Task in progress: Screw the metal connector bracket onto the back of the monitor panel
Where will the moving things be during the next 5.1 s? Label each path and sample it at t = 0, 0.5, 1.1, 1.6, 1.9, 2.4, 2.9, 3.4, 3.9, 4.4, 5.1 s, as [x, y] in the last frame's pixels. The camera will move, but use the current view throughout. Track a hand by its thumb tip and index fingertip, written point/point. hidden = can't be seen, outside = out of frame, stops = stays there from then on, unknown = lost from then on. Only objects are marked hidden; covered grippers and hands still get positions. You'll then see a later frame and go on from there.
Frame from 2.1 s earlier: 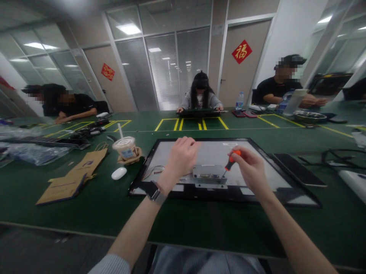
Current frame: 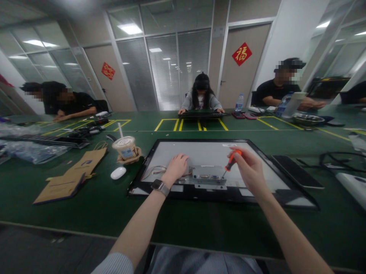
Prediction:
orange and black screwdriver: [229, 164] [230, 164] [230, 163] [229, 164] [228, 163] [228, 163] [228, 164] [228, 163] [229, 163] [230, 163] [221, 160]
right hand: [234, 153]/[230, 148] [239, 150]/[233, 151] [235, 152]/[231, 149] [235, 153]/[230, 150] [235, 153]/[230, 148] [236, 152]/[230, 148] [234, 153]/[231, 149] [233, 153]/[228, 148] [235, 153]/[229, 144] [236, 154]/[231, 143] [222, 155]/[219, 141]

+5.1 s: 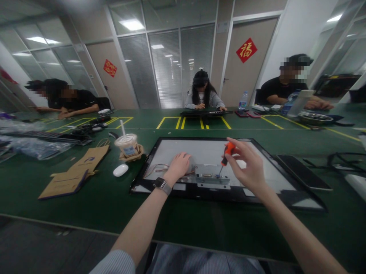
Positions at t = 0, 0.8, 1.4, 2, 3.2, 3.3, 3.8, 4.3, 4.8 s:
orange and black screwdriver: [225, 159] [211, 162] [209, 161] [210, 162] [213, 163] stops
right hand: [226, 154]/[223, 139] [211, 158]/[211, 147] [210, 159]/[207, 149] [214, 158]/[207, 147] [215, 156]/[212, 150] [217, 156]/[210, 147] [218, 157]/[210, 148] [219, 156]/[212, 146] [220, 156]/[213, 145]

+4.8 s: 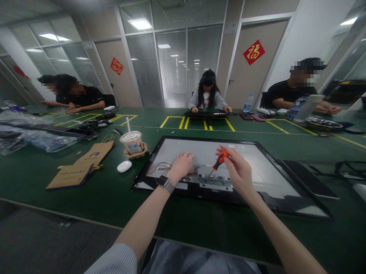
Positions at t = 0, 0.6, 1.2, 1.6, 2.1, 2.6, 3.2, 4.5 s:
right hand: [225, 158]/[218, 146] [219, 159]/[216, 149] [222, 158]/[215, 148] [222, 159]/[215, 149] [222, 158]/[216, 150] stops

